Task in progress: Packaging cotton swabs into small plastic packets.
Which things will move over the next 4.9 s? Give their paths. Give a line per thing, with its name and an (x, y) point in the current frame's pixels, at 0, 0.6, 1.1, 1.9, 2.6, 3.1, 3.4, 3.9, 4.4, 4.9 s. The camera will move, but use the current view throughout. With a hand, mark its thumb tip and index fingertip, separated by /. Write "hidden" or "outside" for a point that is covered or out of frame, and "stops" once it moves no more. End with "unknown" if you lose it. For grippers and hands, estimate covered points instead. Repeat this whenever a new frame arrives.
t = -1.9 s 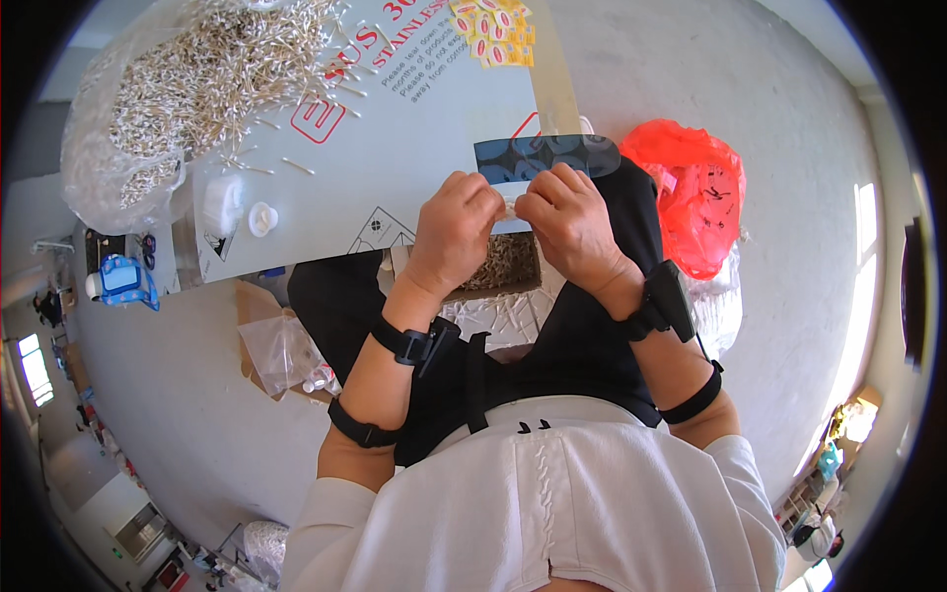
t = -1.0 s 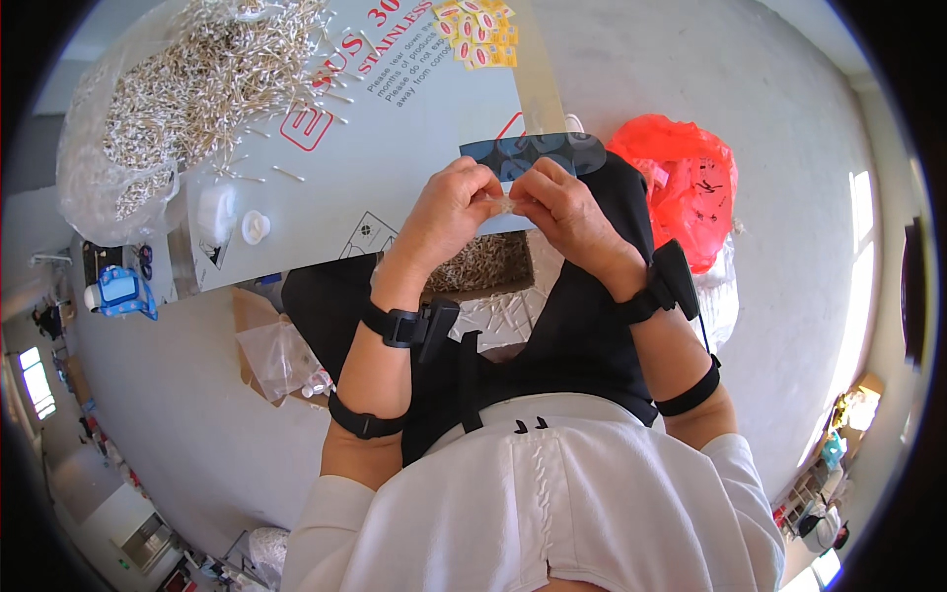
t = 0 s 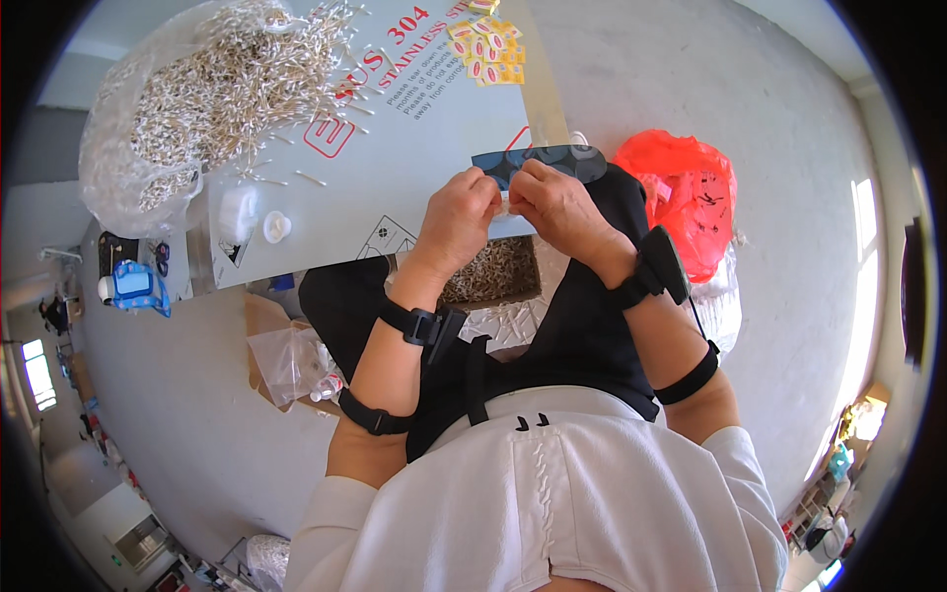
small clear packet of cotton swabs: (505, 204) (494, 177) (485, 144) hidden hidden hidden (491, 178) (487, 204) (486, 205) (476, 200)
left hand: (493, 205)/(489, 200) (480, 184)/(477, 183) (469, 166)/(470, 165) (534, 150)/(512, 108) (527, 161)/(506, 125) (511, 156)/(489, 122) (474, 199)/(475, 177) (470, 197)/(471, 191) stops
right hand: (518, 205)/(525, 197) (516, 183)/(513, 177) (511, 166)/(509, 162) (508, 231)/(509, 224) (510, 238)/(512, 231) (508, 234)/(507, 225) (514, 208)/(514, 202) (502, 199)/(506, 193) (498, 192)/(504, 191) (487, 193)/(491, 189)

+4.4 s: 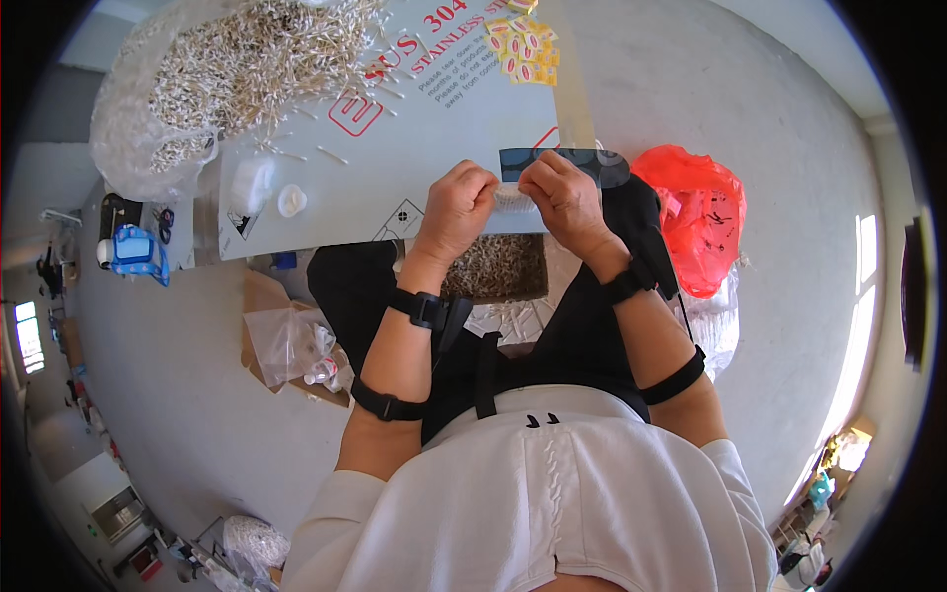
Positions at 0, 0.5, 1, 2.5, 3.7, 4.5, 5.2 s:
small clear packet of cotton swabs: (511, 198) (501, 193) (517, 197) (516, 201) (522, 237) (520, 252) (523, 245)
left hand: (488, 188)/(492, 181) (490, 191)/(491, 186) (489, 193)/(491, 188) (512, 198)/(506, 195) (551, 258)/(534, 218) (557, 276)/(542, 234) (536, 272)/(522, 232)
right hand: (523, 187)/(530, 186) (513, 187)/(517, 183) (539, 187)/(544, 190) (538, 185)/(535, 188) (520, 252)/(513, 223) (522, 262)/(509, 236) (518, 262)/(511, 234)

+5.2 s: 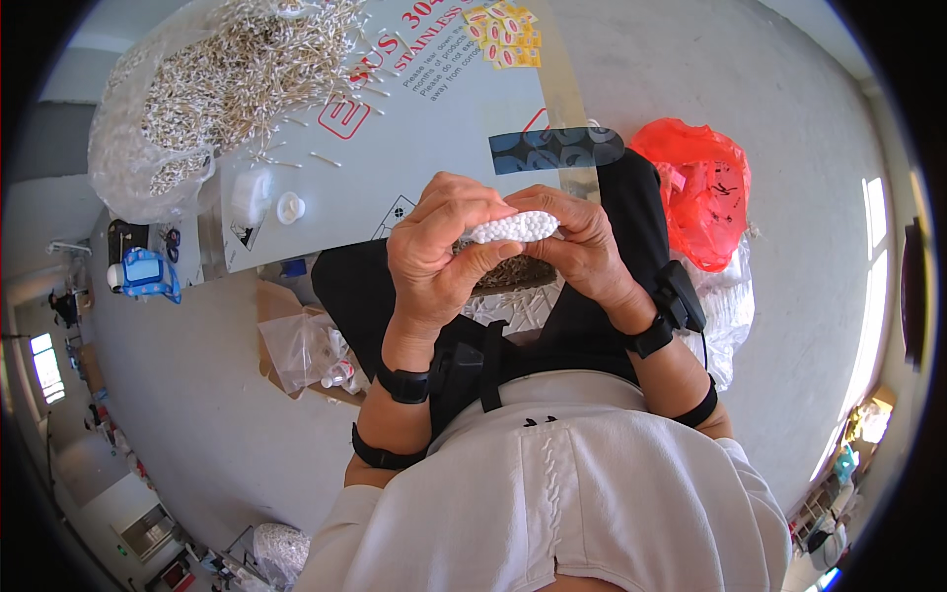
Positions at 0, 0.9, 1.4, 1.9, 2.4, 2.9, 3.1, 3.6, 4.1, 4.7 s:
small clear packet of cotton swabs: (513, 228) (514, 230) (509, 211) (527, 224) (527, 214) (524, 220) (525, 209) (515, 191) (522, 195) (530, 190)
left hand: (527, 253)/(509, 214) (549, 256)/(538, 211) (532, 247)/(517, 190) (522, 240)/(534, 205) (531, 232)/(521, 196) (536, 237)/(523, 211) (533, 227)/(526, 196) (514, 195)/(513, 175) (517, 205)/(515, 188) (511, 196)/(515, 180)
right hand: (512, 246)/(503, 218) (519, 239)/(503, 214) (518, 229)/(507, 203) (541, 192)/(526, 206) (527, 229)/(521, 193) (524, 235)/(519, 211) (526, 228)/(521, 207) (524, 191)/(516, 179) (529, 208)/(524, 187) (534, 198)/(529, 180)

